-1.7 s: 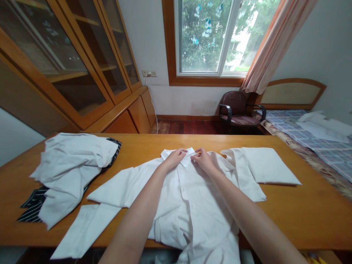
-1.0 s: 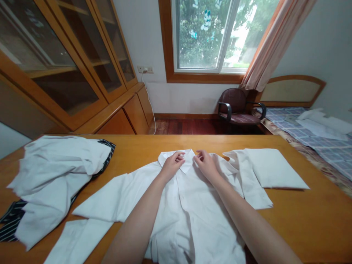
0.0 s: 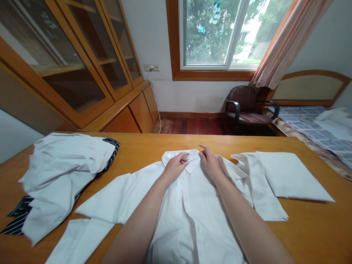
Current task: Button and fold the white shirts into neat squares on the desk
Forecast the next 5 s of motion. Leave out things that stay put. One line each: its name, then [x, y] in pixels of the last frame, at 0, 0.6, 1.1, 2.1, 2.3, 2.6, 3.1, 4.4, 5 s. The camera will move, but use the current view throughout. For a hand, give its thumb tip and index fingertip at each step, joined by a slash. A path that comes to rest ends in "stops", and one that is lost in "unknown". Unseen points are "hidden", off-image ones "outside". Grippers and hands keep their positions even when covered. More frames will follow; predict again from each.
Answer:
white collared long-sleeve shirt: [189, 213] [189, 212] [188, 212] [188, 212] [189, 212] [189, 211] [188, 211] [188, 201] [190, 191]
left hand: [187, 163]/[190, 155] [188, 161]/[190, 156] [187, 163]/[190, 155] [160, 151]/[163, 148] [167, 155]/[168, 151] [167, 153]/[168, 153] [166, 152]/[167, 152] [174, 149]/[177, 146] [182, 175]/[183, 172]
right hand: [201, 153]/[199, 146] [200, 153]/[198, 147] [194, 157]/[195, 148] [196, 158]/[197, 160] [193, 161]/[194, 164] [192, 164]/[192, 165] [189, 168]/[184, 161] [187, 162]/[186, 151] [190, 152]/[189, 143]

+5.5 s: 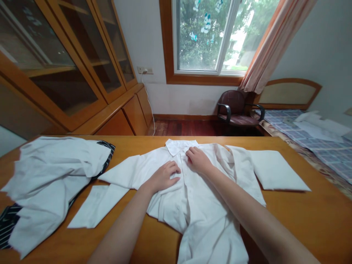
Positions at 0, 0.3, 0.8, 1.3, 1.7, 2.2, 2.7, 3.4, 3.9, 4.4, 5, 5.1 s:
right hand: [188, 159]/[185, 157] [183, 183]/[185, 183] [183, 183]/[187, 181] [184, 183]/[187, 176] [183, 181]/[187, 176] [183, 181]/[186, 178] [182, 182]/[186, 180] [183, 182]/[182, 181] [183, 180]/[185, 181] [187, 178]/[189, 178] [191, 173]/[188, 175] [191, 172]/[188, 175]

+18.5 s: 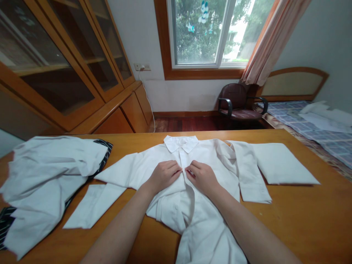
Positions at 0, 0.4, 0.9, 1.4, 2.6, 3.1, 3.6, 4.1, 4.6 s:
left hand: [181, 171]/[180, 173] [181, 171]/[180, 173] [180, 170]/[179, 173] [181, 171]/[182, 172] [178, 167]/[180, 167] [173, 167]/[183, 163] [173, 167]/[183, 161] stops

